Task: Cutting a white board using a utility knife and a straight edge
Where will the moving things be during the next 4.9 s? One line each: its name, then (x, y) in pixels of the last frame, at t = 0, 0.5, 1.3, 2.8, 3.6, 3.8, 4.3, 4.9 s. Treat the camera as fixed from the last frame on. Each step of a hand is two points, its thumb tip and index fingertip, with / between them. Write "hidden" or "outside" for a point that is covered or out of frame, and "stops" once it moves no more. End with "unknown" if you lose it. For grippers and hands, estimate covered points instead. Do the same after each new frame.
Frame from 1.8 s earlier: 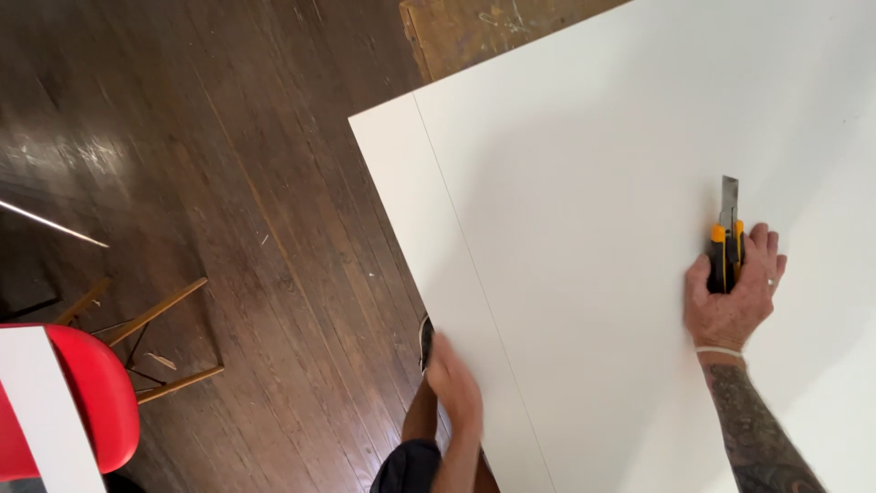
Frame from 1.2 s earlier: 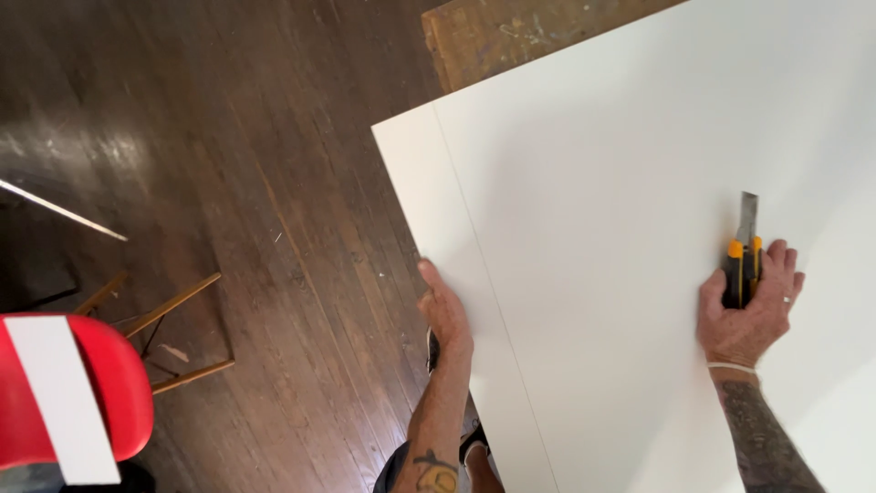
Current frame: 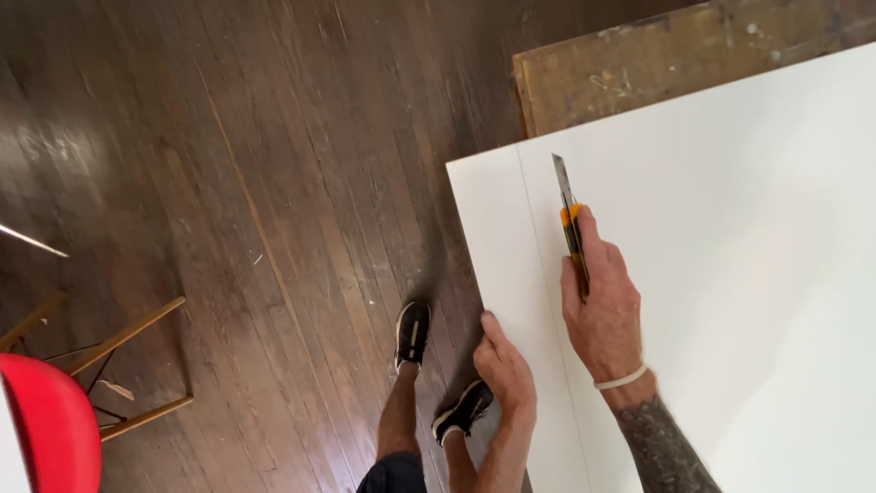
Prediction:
yellow and black utility knife: (572, 227) (531, 201) (528, 198) (526, 202) (528, 199) (530, 199) (525, 205) (527, 223)
left hand: (486, 321)/(516, 350) (487, 321)/(513, 330) (490, 322)/(514, 346) (487, 321)/(507, 349) (488, 323)/(506, 355) stops
right hand: (572, 268)/(585, 215) (535, 242)/(541, 189) (535, 234)/(536, 184) (532, 236)/(533, 186) (531, 241)/(535, 184) (533, 238)/(535, 181) (534, 242)/(529, 185) (538, 260)/(529, 202)

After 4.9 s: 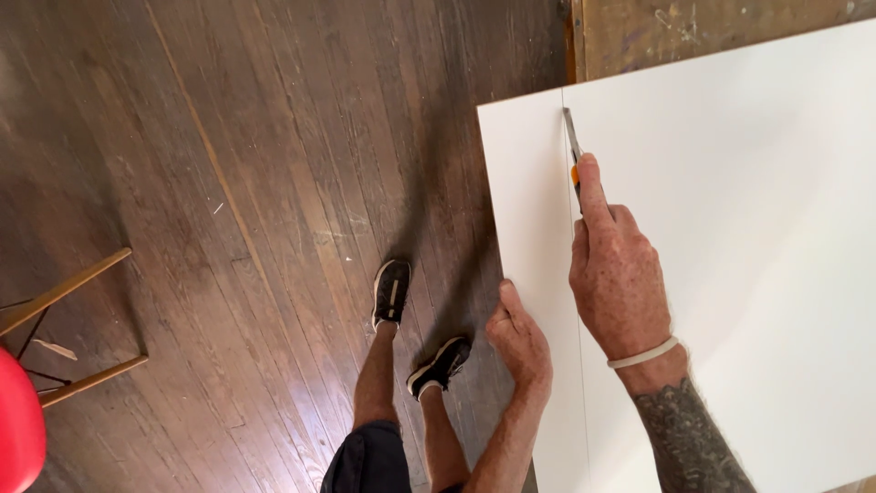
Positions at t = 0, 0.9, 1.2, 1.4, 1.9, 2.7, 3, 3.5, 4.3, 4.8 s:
yellow and black utility knife: (580, 185) (581, 245) (582, 271) (581, 289) (581, 331) (581, 376) (582, 388) (585, 412) (585, 436) (579, 429)
left hand: (504, 288)/(518, 329) (500, 288)/(515, 326) (499, 287)/(525, 321) (498, 288)/(519, 325) (495, 288)/(530, 309) (493, 287)/(522, 311) (493, 285)/(509, 329) (494, 293)/(509, 333) (520, 400)/(537, 401) (519, 394)/(537, 391)
right hand: (588, 228)/(588, 160) (587, 290)/(589, 230) (587, 314)/(590, 255) (585, 331)/(589, 274) (582, 371)/(589, 318) (582, 413)/(587, 365) (582, 426)/(587, 379) (584, 450)/(589, 404) (585, 466)/(588, 426) (581, 456)/(583, 422)

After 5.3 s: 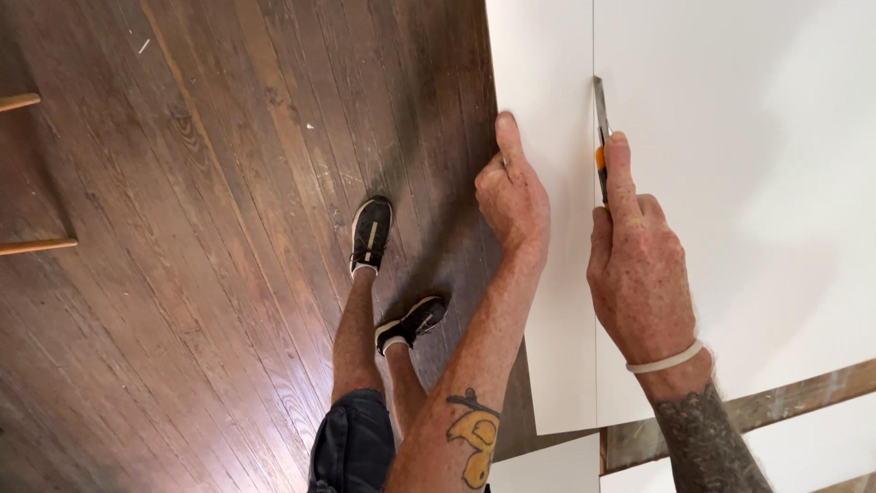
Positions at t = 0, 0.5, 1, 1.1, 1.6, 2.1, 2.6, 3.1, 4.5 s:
yellow and black utility knife: (604, 166) (606, 215) (603, 266) (604, 276) (603, 315) (607, 339) (617, 366) (606, 365) (603, 439)
left hand: (509, 123)/(539, 159) (501, 120)/(524, 187) (501, 121)/(524, 185) (502, 123)/(520, 186) (502, 123)/(527, 185) (515, 130)/(540, 177) (537, 300)/(544, 308) (523, 283)/(542, 284) (523, 295)/(525, 330)
right hand: (610, 217)/(615, 140) (605, 264)/(619, 196) (600, 311)/(616, 251) (600, 320)/(616, 260) (599, 360)/(613, 302) (600, 386)/(618, 328) (608, 404)/(624, 346) (606, 399)/(613, 350) (604, 478)/(611, 430)

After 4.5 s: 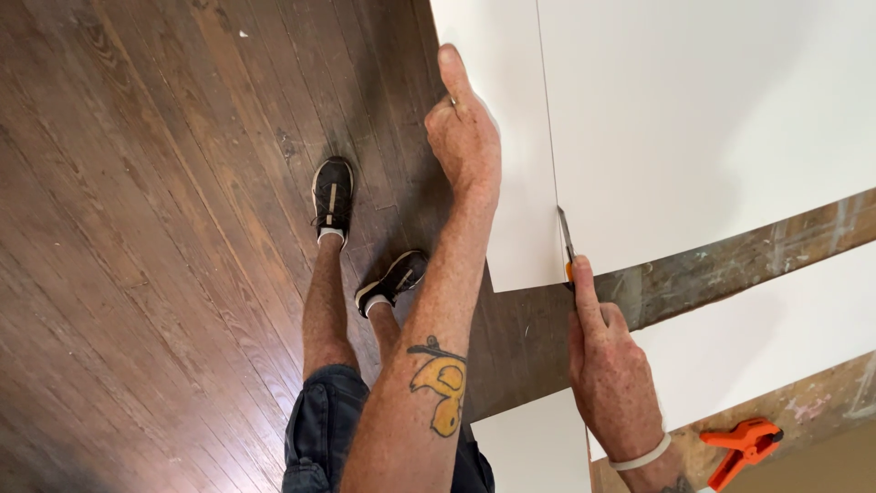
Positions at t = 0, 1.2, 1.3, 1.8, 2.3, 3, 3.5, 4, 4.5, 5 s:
yellow and black utility knife: (572, 279) (652, 385) (666, 346) outside hidden outside outside outside outside outside
left hand: (447, 56)/(461, 131) (450, 49)/(477, 133) (448, 42)/(491, 113) outside outside outside outside outside outside outside
right hand: (575, 327)/(580, 264) (645, 426)/(668, 361) (656, 394)/(686, 325) unknown

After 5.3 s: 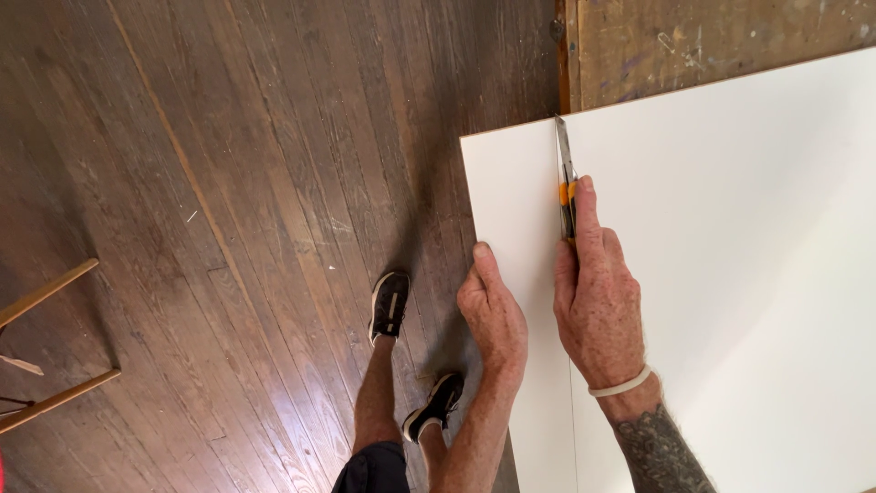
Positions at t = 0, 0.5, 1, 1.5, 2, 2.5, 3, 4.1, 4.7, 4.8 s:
yellow and black utility knife: (567, 203) (567, 200) (563, 203) (565, 218) (562, 250) (564, 292) (567, 332) (568, 405) (569, 432) (568, 436)
left hand: (481, 253)/(515, 273) (482, 255)/(514, 268) (479, 246)/(514, 259) (476, 245)/(508, 249) (478, 247)/(507, 254) (470, 245)/(497, 241) (468, 245)/(507, 254) (463, 250)/(488, 292) (463, 251)/(483, 287) (464, 252)/(482, 288)
right hand: (569, 247)/(585, 182) (572, 247)/(583, 177) (573, 250)/(576, 176) (571, 267)/(572, 193) (569, 293)/(568, 222) (565, 336)/(573, 271) (564, 377)/(575, 317) (567, 451)/(576, 397) (568, 475)/(577, 424) (567, 479)/(576, 428)

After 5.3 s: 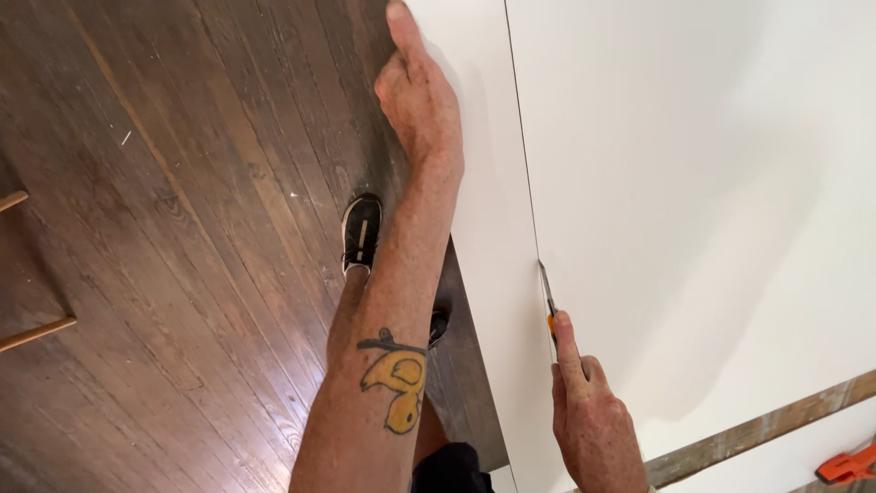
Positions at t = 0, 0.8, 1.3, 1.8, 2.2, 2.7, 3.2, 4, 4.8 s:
yellow and black utility knife: (556, 330) (560, 360) (557, 363) (560, 394) (561, 415) (564, 438) (566, 459) (579, 488) outside
left hand: (393, 15)/(418, 89) (465, 259)/(494, 280) (461, 250)/(491, 277) (458, 250)/(479, 288) (458, 252)/(477, 290) (458, 254)/(470, 283) (453, 245)/(476, 265) (528, 405)/(520, 428) (511, 396)/(507, 423)
right hand: (554, 378)/(561, 320) (557, 401)/(564, 342) (557, 403)/(562, 350) (559, 434)/(566, 382) (561, 455)/(566, 406) (565, 475)/(569, 432) outside/(571, 451) outside/(581, 476) outside/(581, 490)

